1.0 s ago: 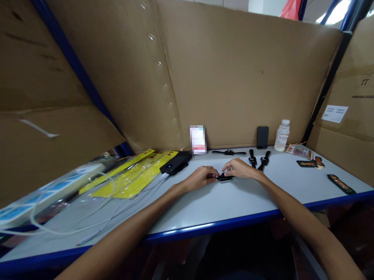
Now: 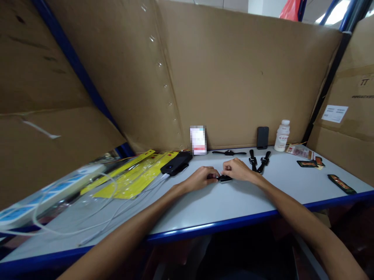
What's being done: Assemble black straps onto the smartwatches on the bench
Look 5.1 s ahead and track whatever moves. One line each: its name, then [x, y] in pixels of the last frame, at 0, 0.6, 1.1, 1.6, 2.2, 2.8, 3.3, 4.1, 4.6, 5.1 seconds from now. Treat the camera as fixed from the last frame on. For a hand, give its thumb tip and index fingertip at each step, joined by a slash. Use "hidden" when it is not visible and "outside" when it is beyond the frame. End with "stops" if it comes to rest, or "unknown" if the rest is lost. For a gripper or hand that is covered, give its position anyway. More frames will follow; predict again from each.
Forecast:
black smartwatch with straps: [224, 178] [225, 178] [225, 178] [224, 179] [225, 178] [225, 177] [225, 178] [221, 178] [222, 169] [223, 166]
left hand: [216, 180]/[219, 179] [216, 180]/[220, 179] [216, 180]/[219, 179] [216, 180]/[219, 179] [216, 180]/[219, 179] [216, 180]/[219, 179] [215, 180]/[219, 179] [214, 179]/[218, 179] [214, 172]/[216, 169] [212, 169]/[216, 167]
right hand: [223, 173]/[224, 174] [224, 173]/[224, 174] [224, 173]/[227, 176] [224, 174]/[226, 174] [223, 171]/[229, 177] [223, 169]/[229, 176] [227, 171]/[229, 174] [227, 174]/[224, 172] [248, 152]/[250, 154] [243, 156]/[240, 153]

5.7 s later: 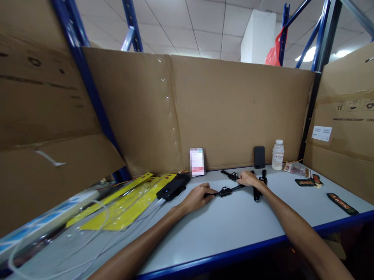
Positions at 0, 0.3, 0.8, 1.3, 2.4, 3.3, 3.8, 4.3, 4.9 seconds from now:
black smartwatch with straps: [225, 191] [224, 191] [224, 182] stops
black smartwatch with straps: [233, 177] [234, 169] [226, 193] [224, 198] [221, 200] [224, 200] stops
left hand: [213, 196]/[220, 194] [212, 195]/[215, 194] [206, 184]/[209, 185] [217, 203]/[220, 200] stops
right hand: [239, 182]/[241, 184] [239, 175]/[240, 178] [236, 197]/[240, 196] [225, 186]/[232, 191] unknown

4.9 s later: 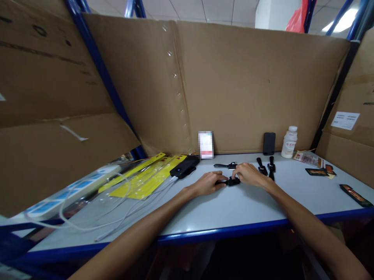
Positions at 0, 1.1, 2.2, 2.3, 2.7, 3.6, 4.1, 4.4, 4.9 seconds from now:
right hand: [242, 174]/[232, 178] [235, 179]/[231, 182] [232, 178]/[229, 176] [232, 178]/[230, 177] [231, 178]/[230, 177] [232, 177]/[229, 176] [233, 177]/[230, 177] [232, 176]/[231, 176] [235, 174]/[234, 175]

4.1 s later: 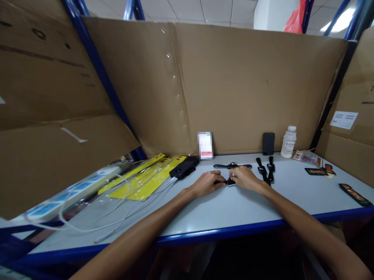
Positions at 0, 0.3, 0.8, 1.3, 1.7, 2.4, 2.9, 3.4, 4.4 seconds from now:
black smartwatch with straps: [232, 165] [232, 165] [232, 165] [232, 165] [232, 165] [236, 165] [237, 165] [231, 181] [232, 182]
black smartwatch with straps: [231, 182] [231, 182] [232, 182] [233, 182] [232, 181] [232, 179] [227, 171] stops
small shiny square plate: hidden hidden [235, 178] [240, 171] [241, 174] stops
left hand: [223, 184]/[226, 183] [224, 183]/[226, 184] [223, 184]/[227, 183] [223, 184]/[226, 183] [222, 183]/[226, 183] [221, 183]/[225, 182] [210, 162]/[215, 160] [225, 182]/[228, 179] [225, 181]/[225, 181]
right hand: [232, 177]/[230, 177] [231, 176]/[231, 176] [234, 174]/[234, 175] [242, 167]/[242, 169] [242, 164]/[241, 163] [242, 170]/[243, 170] [243, 170]/[244, 167] [241, 177]/[243, 178] [243, 157]/[245, 167]

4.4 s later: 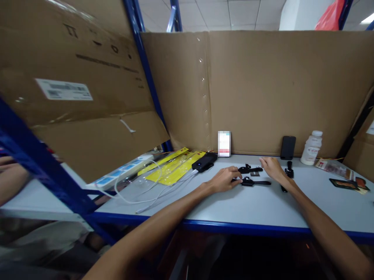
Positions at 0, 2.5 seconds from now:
white charging cable: [158, 196] [173, 182]
left hand: [241, 180]/[241, 180] [194, 163]/[192, 164]
right hand: [260, 159]/[261, 169] [253, 154]/[248, 153]

